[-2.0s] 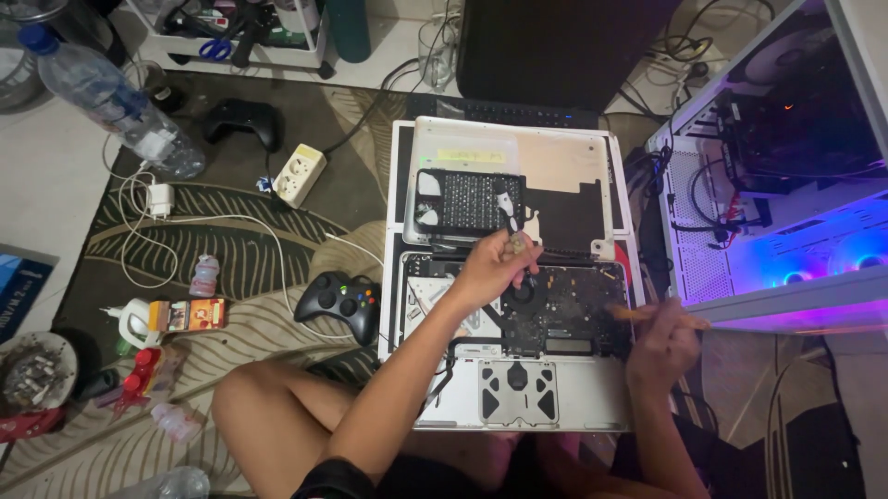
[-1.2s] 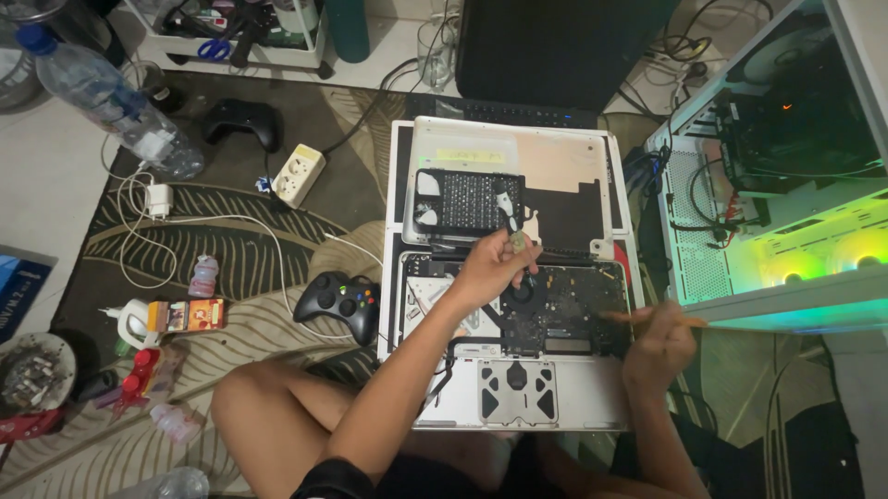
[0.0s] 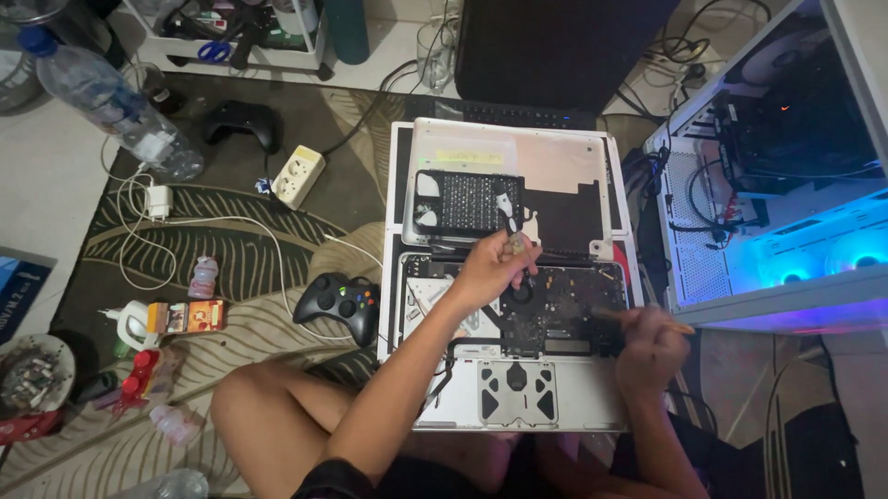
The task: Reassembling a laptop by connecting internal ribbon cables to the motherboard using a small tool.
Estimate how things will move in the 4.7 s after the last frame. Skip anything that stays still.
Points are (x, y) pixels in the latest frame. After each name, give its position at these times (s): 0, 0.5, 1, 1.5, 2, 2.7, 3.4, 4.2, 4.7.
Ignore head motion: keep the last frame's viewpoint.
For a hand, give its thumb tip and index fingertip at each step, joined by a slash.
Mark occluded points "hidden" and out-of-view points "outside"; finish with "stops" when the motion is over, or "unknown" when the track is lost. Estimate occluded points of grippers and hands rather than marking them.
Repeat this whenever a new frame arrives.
orange-handled brush: (645, 320) (642, 329) (639, 328) (643, 319) (668, 316) (673, 318) (670, 316) (656, 317) (661, 326)
right hand: (657, 306)/(623, 326) (660, 310)/(624, 326) (654, 309)/(617, 335) (651, 307)/(620, 331) (684, 306)/(642, 315) (696, 303)/(652, 323) (685, 302)/(647, 312) (676, 302)/(640, 318) (683, 306)/(642, 325)

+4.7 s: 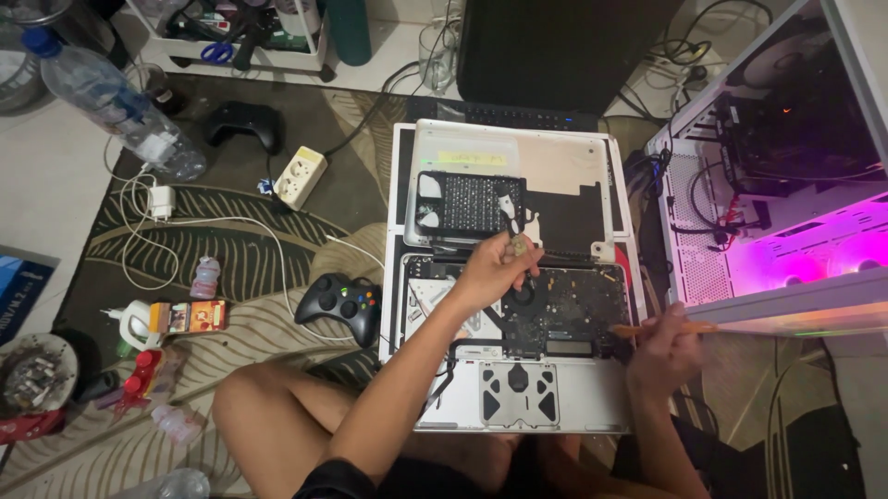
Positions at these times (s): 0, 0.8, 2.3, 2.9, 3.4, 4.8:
orange-handled brush: (663, 328) (648, 316) (633, 330) (635, 332) (626, 329) (625, 317)
right hand: (685, 309)/(644, 328) (656, 307)/(622, 321) (647, 308)/(621, 327) (644, 307)/(615, 325) (629, 308)/(601, 332) (636, 305)/(604, 323)

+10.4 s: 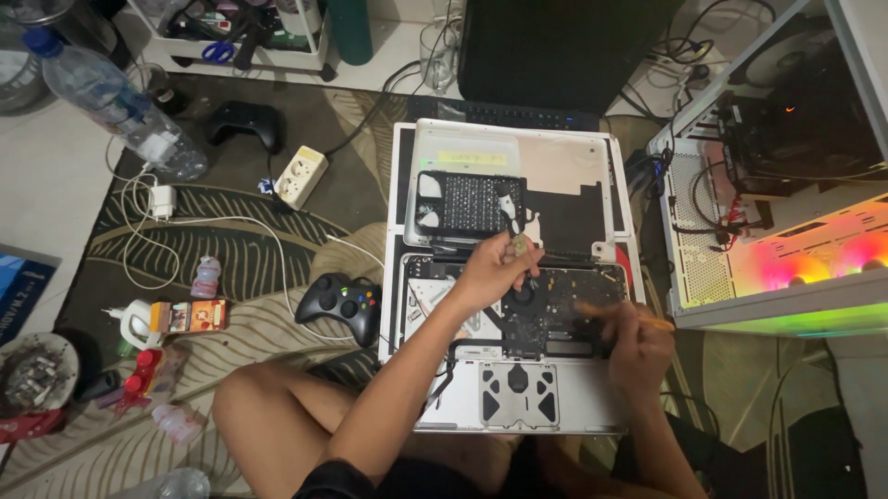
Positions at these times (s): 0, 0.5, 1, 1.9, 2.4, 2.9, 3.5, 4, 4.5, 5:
orange-handled brush: (626, 317) (633, 315) (630, 314) (624, 321) (612, 322) (608, 327) (610, 324) (612, 319) (641, 290) (658, 263)
small black, white and tan tool: (513, 225) (514, 224) (513, 224) (513, 225) (513, 225) (513, 225) (513, 224) (514, 224) (522, 195) (527, 156)
left hand: (536, 256)/(533, 258) (537, 257)/(532, 257) (537, 255)/(532, 256) (538, 256)/(533, 258) (540, 255)/(532, 258) (537, 255)/(533, 257) (535, 256)/(533, 256) (540, 256)/(535, 257) (544, 222)/(538, 223) (546, 186)/(538, 191)
right hand: (626, 305)/(601, 331) (635, 303)/(606, 331) (636, 301)/(607, 325) (627, 304)/(600, 322) (614, 310)/(591, 325) (609, 312)/(590, 338) (610, 311)/(587, 328) (615, 306)/(594, 334) (645, 271)/(619, 289) (668, 245)/(638, 284)

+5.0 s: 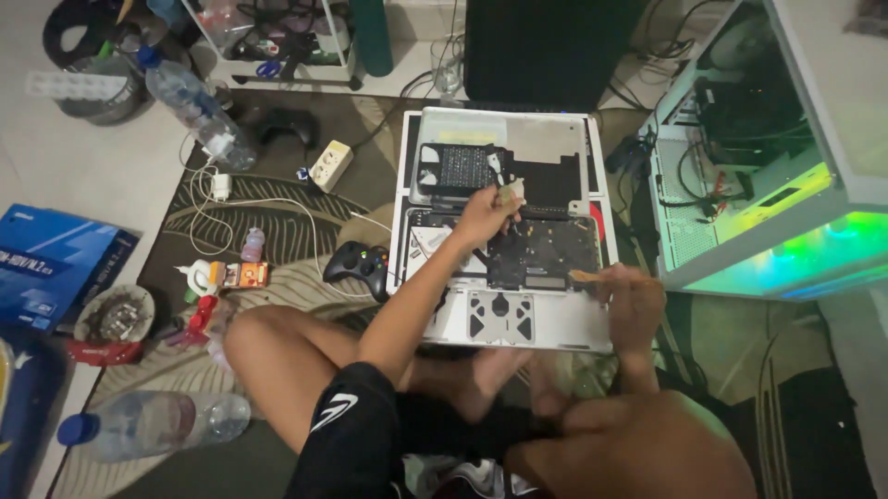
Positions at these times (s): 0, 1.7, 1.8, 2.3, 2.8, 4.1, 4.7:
orange-handled brush: (613, 279) (818, 317) (762, 319) (596, 303) (608, 314) (606, 324) (602, 324)
small black, white and tan tool: (498, 176) (485, 228) (486, 239) (494, 277) (485, 274) (479, 278) (476, 276)
left hand: (517, 204)/(511, 208) (498, 260)/(482, 264) (502, 269)/(493, 273) (519, 292)/(508, 304) (513, 295)/(510, 296) stops
right hand: (620, 262)/(597, 298) (809, 316)/(782, 311) (764, 314)/(740, 311) (594, 312)/(584, 306) (605, 316)/(591, 313) (601, 322)/(587, 319) (600, 322)/(586, 321)

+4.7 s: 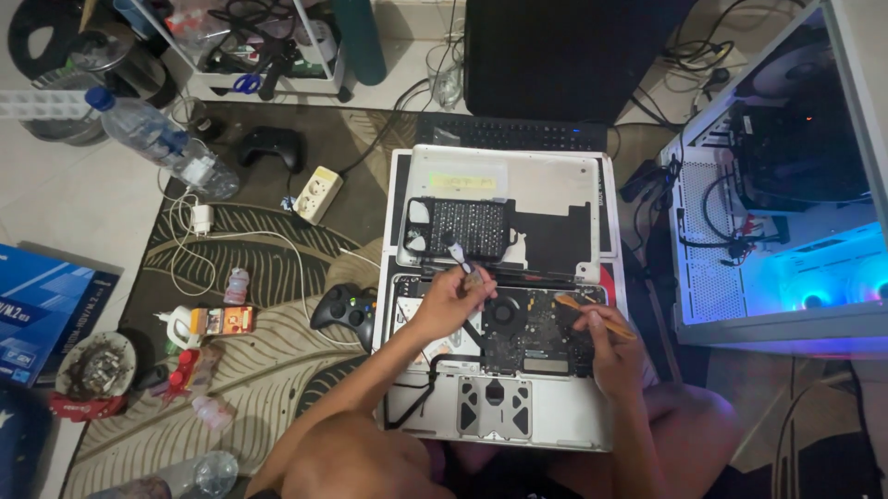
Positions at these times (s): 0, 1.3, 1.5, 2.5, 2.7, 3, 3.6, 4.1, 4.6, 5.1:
right hand: (592, 314)/(579, 312) (592, 318)/(580, 314) (592, 318)/(580, 316) (593, 316)/(579, 314) (593, 317)/(580, 314) (593, 318)/(580, 315) (594, 317)/(581, 314) (593, 315)/(580, 314) (592, 317)/(578, 316) (588, 331)/(574, 333)

